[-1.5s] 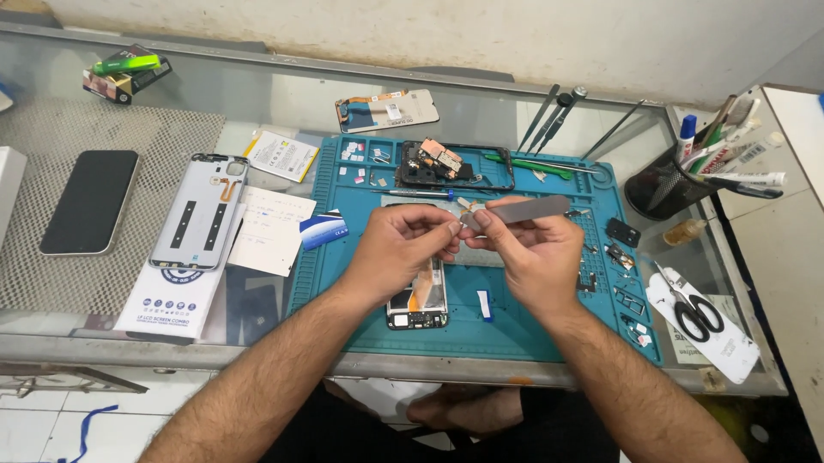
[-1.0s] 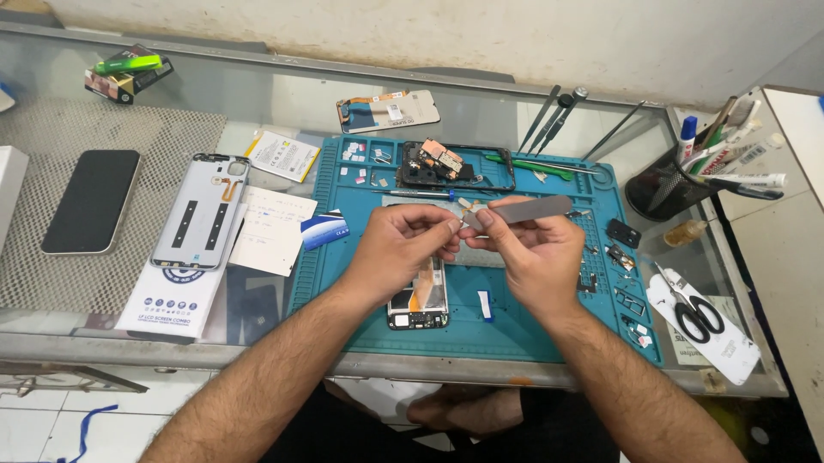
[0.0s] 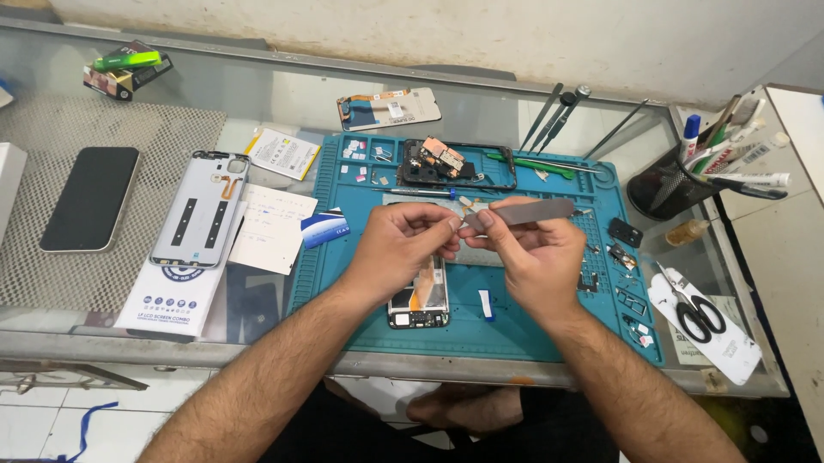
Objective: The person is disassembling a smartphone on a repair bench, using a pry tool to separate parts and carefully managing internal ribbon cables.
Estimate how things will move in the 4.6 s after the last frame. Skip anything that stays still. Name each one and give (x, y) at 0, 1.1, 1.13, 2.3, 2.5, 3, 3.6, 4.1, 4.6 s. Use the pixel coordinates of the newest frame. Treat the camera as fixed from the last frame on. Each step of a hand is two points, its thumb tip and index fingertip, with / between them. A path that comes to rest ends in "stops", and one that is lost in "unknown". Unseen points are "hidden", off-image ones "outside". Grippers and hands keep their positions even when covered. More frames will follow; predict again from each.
flat gray metal pry tool: (520, 213) (521, 212) (521, 212) (520, 215) (519, 214) (549, 199) hidden hidden (509, 222)
tiny phone component: (462, 224) (463, 224) (463, 224) (462, 223) (462, 223) (455, 205) (459, 229) (465, 222) (462, 221)
right hand: (480, 217)/(485, 207) (481, 216)/(485, 206) (481, 217)/(485, 207) (481, 216)/(485, 207) (481, 216)/(485, 207) (531, 196)/(501, 192) (464, 231)/(463, 213) (469, 224)/(473, 216) (464, 232)/(466, 223)

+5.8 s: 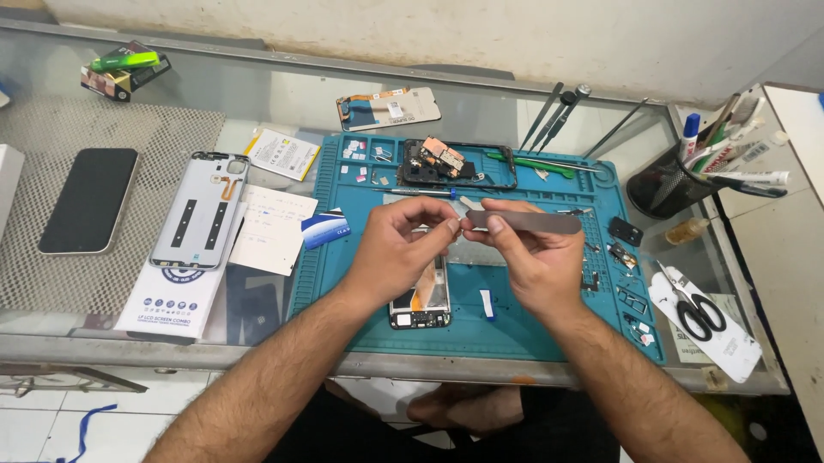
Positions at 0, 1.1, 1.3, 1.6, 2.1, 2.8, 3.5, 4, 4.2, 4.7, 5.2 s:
flat gray metal pry tool: (523, 223) (520, 224) (519, 223) (518, 223) hidden hidden (538, 213) (531, 218) (527, 218) (525, 219) (536, 215)
right hand: (488, 221)/(481, 201) (481, 223)/(477, 212) (482, 223)/(477, 210) (484, 222)/(477, 213) (487, 221)/(470, 216) (473, 230)/(470, 222) (504, 211)/(491, 201) (492, 214)/(487, 204) (487, 217)/(483, 209) (496, 214)/(484, 208) (502, 210)/(490, 198)

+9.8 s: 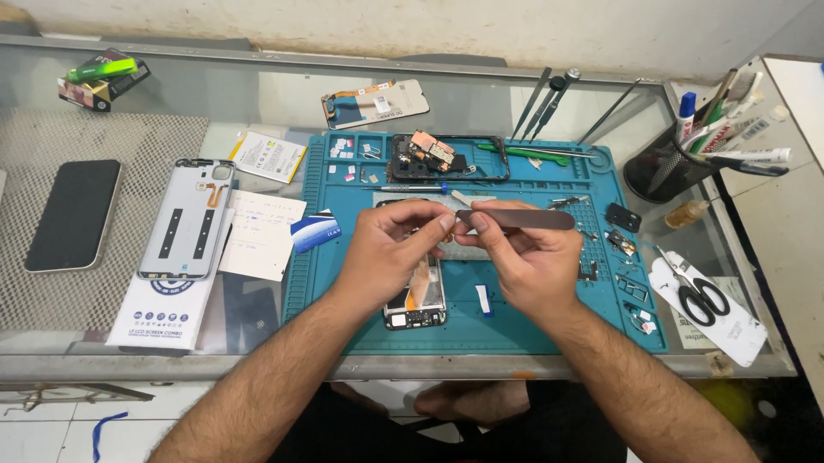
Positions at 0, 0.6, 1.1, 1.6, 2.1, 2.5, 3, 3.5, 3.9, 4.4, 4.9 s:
flat gray metal pry tool: (516, 219) (516, 220) (517, 220) (517, 219) (516, 219) (515, 219) (528, 236) stops
tiny phone component: (456, 219) (456, 219) (456, 218) (457, 218) (456, 218) (456, 219) (461, 235) stops
left hand: (453, 221)/(455, 211) (450, 222)/(454, 213) (451, 221)/(456, 212) (451, 221)/(453, 212) (452, 223)/(455, 212) (453, 223)/(456, 212) (458, 236)/(458, 225) stops
right hand: (474, 224)/(470, 207) (474, 224)/(470, 207) (474, 222)/(472, 205) (476, 221)/(471, 205) (475, 222)/(471, 204) (473, 221)/(470, 207) (485, 236)/(481, 227) stops

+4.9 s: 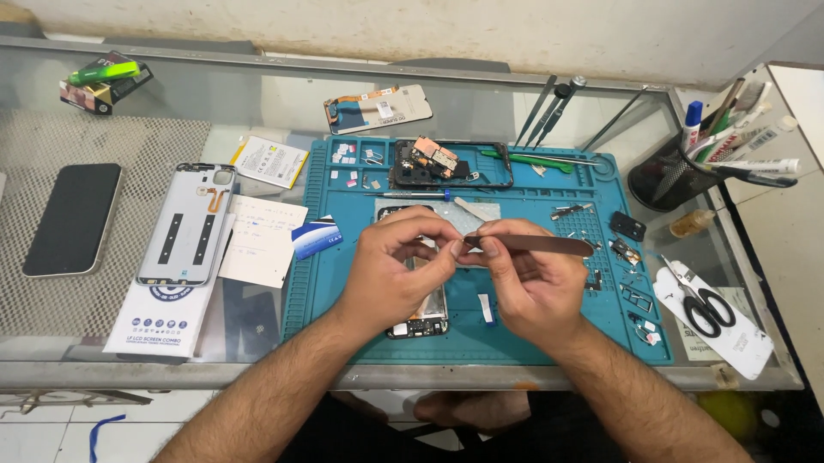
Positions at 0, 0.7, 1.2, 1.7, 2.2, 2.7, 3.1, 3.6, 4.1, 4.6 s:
flat gray metal pry tool: (529, 242) (529, 240) (529, 240) (528, 240) (529, 241) (528, 240) (525, 242) (527, 242) (539, 230) (504, 220)
tiny phone component: (462, 240) (462, 240) (461, 240) (462, 239) (462, 240) (462, 239) (462, 237) (463, 238) (455, 222) (454, 224)
left hand: (461, 244)/(462, 237) (462, 245)/(463, 237) (461, 244)/(462, 237) (463, 244)/(463, 236) (462, 243)/(463, 235) (462, 241)/(462, 235) (460, 241)/(463, 234) (459, 240)/(464, 233) (452, 226)/(455, 215) (454, 226)/(450, 212)
right hand: (486, 242)/(480, 233) (488, 240)/(482, 232) (488, 240)/(482, 230) (489, 240)/(483, 230) (487, 240)/(482, 229) (487, 240)/(481, 230) (485, 240)/(478, 232) (486, 240)/(480, 230) (496, 226)/(487, 221) (463, 234)/(452, 233)

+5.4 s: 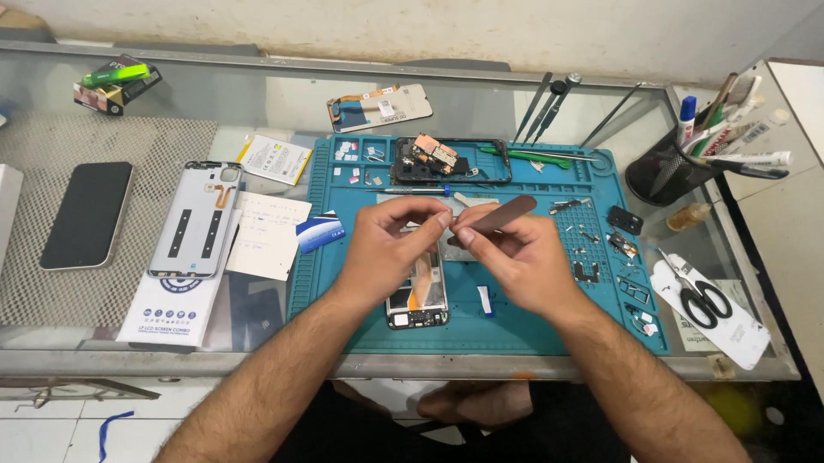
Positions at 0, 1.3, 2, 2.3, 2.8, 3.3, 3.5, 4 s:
flat gray metal pry tool: (497, 219) hidden (577, 163) (574, 167) stops
tiny phone component: (452, 216) (494, 204) (504, 156) stops
left hand: (449, 217)/(448, 207) (488, 210)/(491, 202) (496, 154)/(502, 155) (499, 162)/(502, 156) stops
right hand: (463, 231)/(454, 232) (520, 199)/(524, 211) (532, 161)/(533, 151) (531, 164)/(533, 153) (526, 165)/(529, 157) stops

